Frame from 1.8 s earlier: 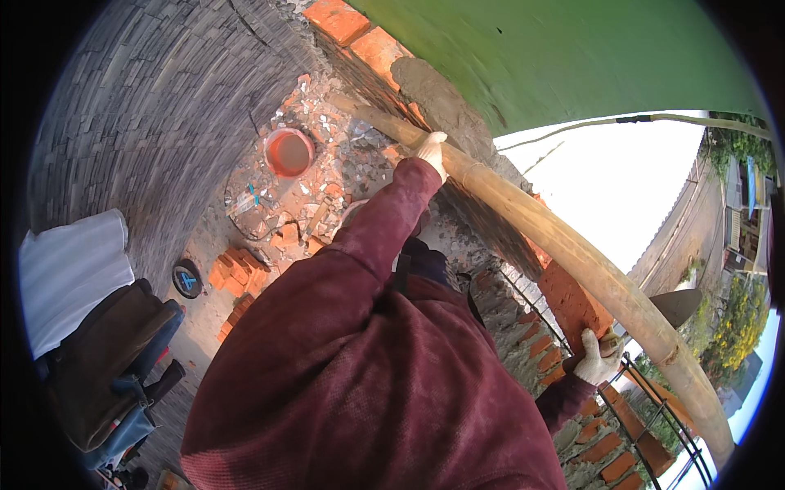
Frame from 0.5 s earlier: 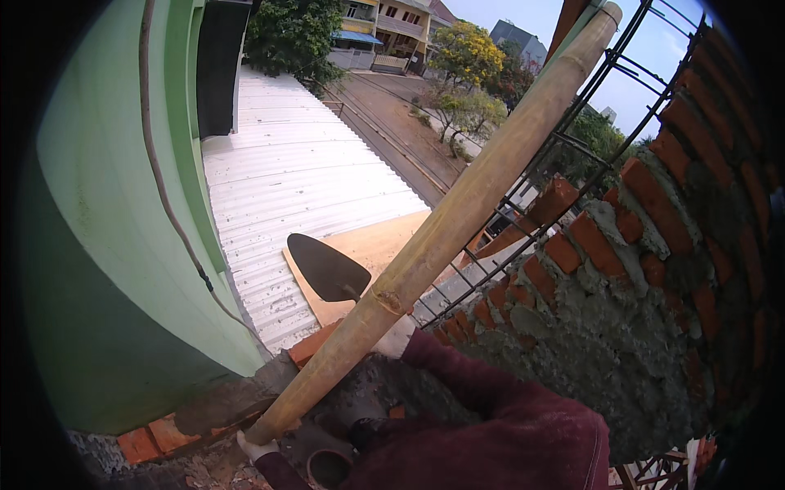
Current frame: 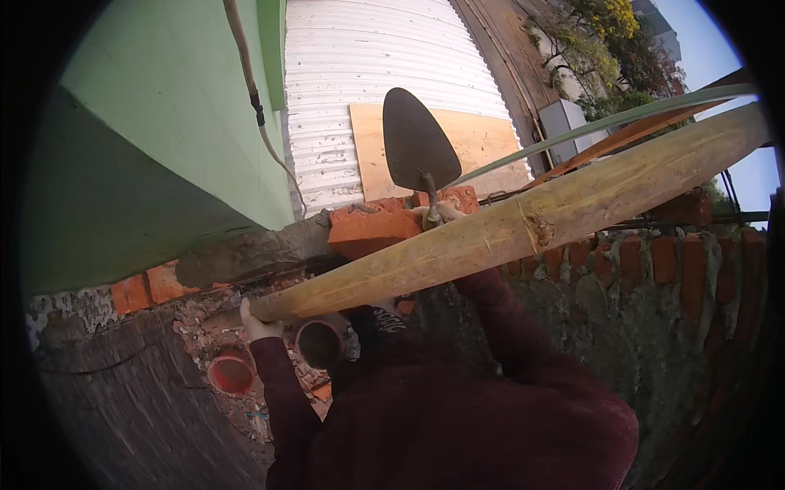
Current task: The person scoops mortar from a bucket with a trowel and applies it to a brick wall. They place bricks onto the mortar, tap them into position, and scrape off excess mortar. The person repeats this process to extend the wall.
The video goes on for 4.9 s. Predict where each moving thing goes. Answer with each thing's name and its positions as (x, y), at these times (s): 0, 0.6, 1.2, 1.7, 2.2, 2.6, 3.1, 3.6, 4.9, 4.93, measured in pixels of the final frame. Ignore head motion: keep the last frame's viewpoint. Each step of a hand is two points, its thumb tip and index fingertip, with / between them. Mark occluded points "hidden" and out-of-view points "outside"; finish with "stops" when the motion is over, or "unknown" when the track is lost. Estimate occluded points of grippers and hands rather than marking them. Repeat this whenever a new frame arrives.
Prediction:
red clay brick: (374, 230) (318, 252) (287, 257) (285, 252) (286, 251) (284, 252) (287, 251) (285, 253) (289, 263) (288, 259)
steel trowel with wooden handle: (421, 149) (368, 156) (336, 184) (327, 192) (323, 193) (318, 194) (315, 199) (316, 259) (314, 252) (309, 250)
left hand: (243, 294)/(256, 289) (282, 267)/(276, 243) (250, 254)/(246, 252) (252, 241)/(248, 243) (254, 240)/(249, 245) (266, 248)/(248, 244) (266, 256)/(245, 248) (270, 271)/(235, 251) (276, 267)/(240, 256) (276, 268)/(240, 257)
right hand: (435, 233)/(425, 217) (354, 248)/(360, 224) (316, 250)/(324, 232) (311, 256)/(321, 230) (313, 253)/(321, 228) (313, 254)/(324, 224) (319, 255)/(328, 229) (364, 275)/(363, 260) (351, 281)/(353, 265) (352, 280)/(353, 265)

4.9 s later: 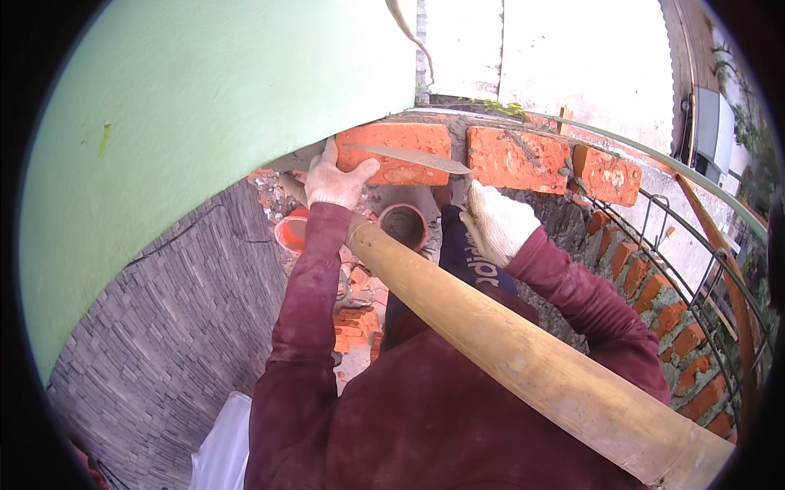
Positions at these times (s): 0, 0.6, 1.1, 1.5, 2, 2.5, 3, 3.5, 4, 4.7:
steel trowel with wooden handle: (423, 159) (500, 114) (444, 107) (468, 123) (453, 111) (525, 131) (442, 114) (570, 134) (450, 120) (543, 158)
left hand: (373, 164)/(328, 139) (377, 168)/(354, 143) (402, 177)/(434, 161) (403, 173)/(430, 163) (400, 178)/(431, 166) (404, 178)/(432, 164) (403, 182)/(430, 166) (399, 183)/(428, 165) (401, 180)/(433, 163) (293, 224)/(280, 195)
right hand: (466, 216)/(474, 197) (534, 192)/(541, 169) (494, 152)/(493, 145) (531, 190)/(522, 162) (506, 175)/(504, 147) (587, 203)/(581, 164) (490, 166)/(490, 142) (594, 207)/(603, 185) (489, 187)/(490, 179) (584, 240)/(570, 206)

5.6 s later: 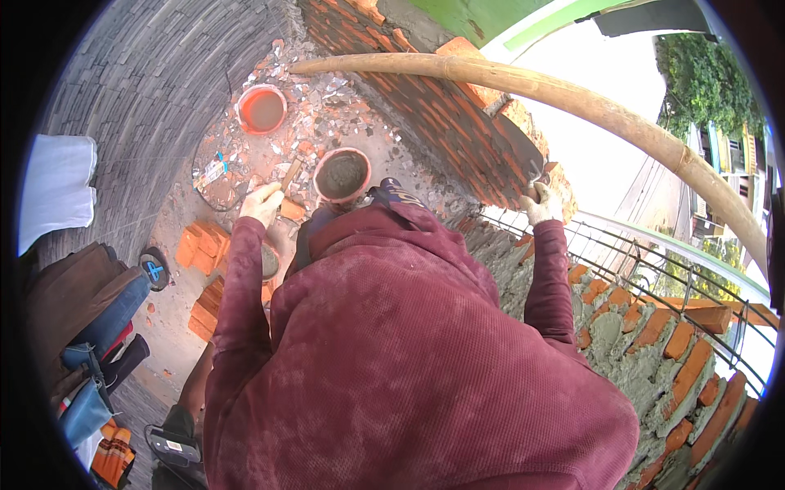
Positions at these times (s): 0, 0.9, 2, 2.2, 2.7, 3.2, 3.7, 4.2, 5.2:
steel trowel with wooden handle: (521, 153) (490, 155) (420, 157) (421, 167) (377, 168) (412, 178) (295, 167) (241, 266) (179, 237)
orange plastic mortar bucket: (342, 175) (342, 175) (342, 175) (342, 175) (342, 175) (347, 165) (290, 203) (217, 312) (188, 347)
left hand: (282, 193)/(282, 184) (287, 257)/(282, 250) (334, 236)/(335, 236) (339, 228)/(336, 228) (318, 228)/(318, 233) (327, 178)/(336, 182) (244, 218)/(263, 218) (173, 333)/(188, 315) (152, 346)/(162, 335)
right hand: (518, 196)/(527, 183) (493, 183)/(498, 176) (443, 188)/(446, 181) (442, 186)/(442, 179) (398, 194)/(401, 193) (426, 201)/(431, 203) (347, 170)/(335, 157) (286, 211)/(269, 211) (226, 211)/(212, 211)

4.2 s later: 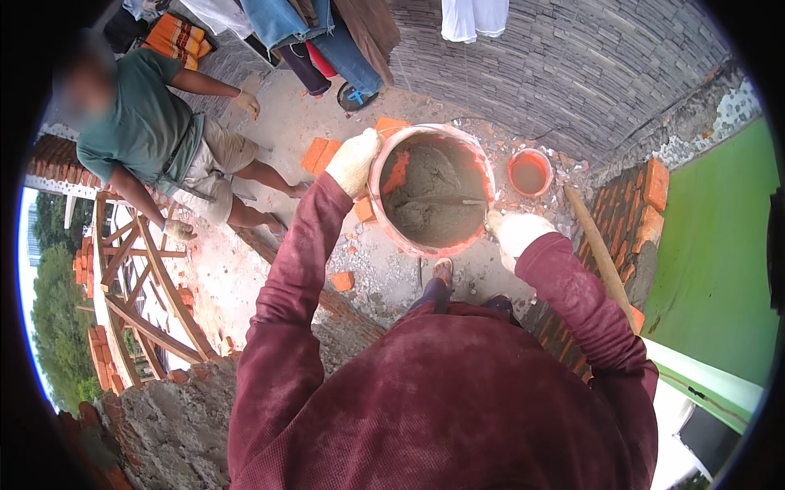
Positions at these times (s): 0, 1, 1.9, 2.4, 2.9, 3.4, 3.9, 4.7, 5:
steel trowel with wooden handle: (444, 201) (457, 137) (407, 175) (483, 155) (443, 158) (532, 199) (668, 225) (653, 249) (654, 269)
orange plastic mortar bucket: (432, 190) (404, 163) (375, 134) (398, 113) (451, 112) (548, 168) (570, 151) (550, 157) (573, 153)
left hand: (379, 136)/(388, 149) (369, 113)/(375, 124) (357, 112)/(363, 116) (382, 93)/(388, 98) (401, 96)/(411, 89) (485, 121)/(490, 139) (509, 121)/(507, 136) (488, 121)/(485, 137) (513, 126)/(512, 140)
right hand: (504, 235)/(498, 219) (492, 181)/(486, 167) (454, 223)/(457, 204) (500, 204)/(507, 207) (451, 215)/(468, 217) (535, 268)/(527, 261) (652, 253)/(654, 256) (647, 258)/(638, 264) (645, 280)/(641, 289)

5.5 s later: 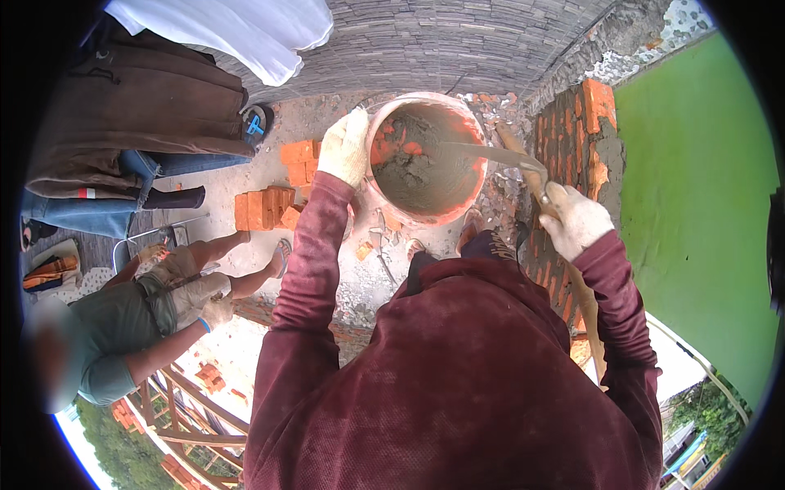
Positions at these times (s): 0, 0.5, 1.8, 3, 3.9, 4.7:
steel trowel with wooden handle: (491, 154) (411, 160) (412, 216) (625, 123) (609, 84) (610, 80)
orange plastic mortar bucket: (426, 158) (370, 167) (412, 238) (422, 146) (392, 178) (383, 205)
left hand: (357, 113)/(368, 128) (296, 126)/(295, 110) (335, 162)/(356, 142) (350, 134)/(361, 142) (326, 185)/(334, 185) (325, 223)/(332, 223)
right hand: (551, 214)/(551, 183) (453, 207)/(455, 181) (459, 286)/(463, 285) (618, 157)/(615, 151) (630, 108)/(630, 106) (633, 102)/(635, 100)

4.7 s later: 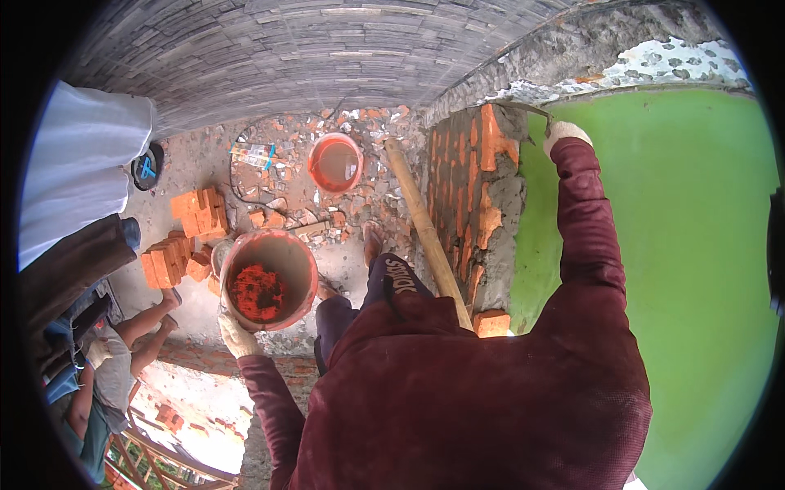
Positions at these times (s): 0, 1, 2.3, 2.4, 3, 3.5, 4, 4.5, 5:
steel trowel with wooden handle: (521, 108) (512, 180) (258, 321) (252, 316) (288, 307) (317, 326) (527, 217) (529, 185) (539, 174)
orange plastic mortar bucket: (269, 279) (285, 261) (245, 330) (253, 331) (262, 367) (337, 336) (260, 247) (197, 372) (202, 380)
left hand: (220, 315)/(227, 306) (210, 271)/(226, 265) (169, 311)/(163, 304) (169, 314)/(166, 304) (194, 358)/(199, 344) (281, 322)/(282, 313) (204, 281)/(217, 262) (209, 384)/(197, 380) (221, 399)/(206, 400)
right hand: (548, 135)/(550, 130) (521, 207)/(509, 211) (329, 353)/(313, 329) (329, 351)/(313, 327) (343, 349)/(343, 324) (359, 344)/(343, 344) (504, 259)/(500, 257) (511, 206)/(520, 206) (515, 207)/(527, 203)

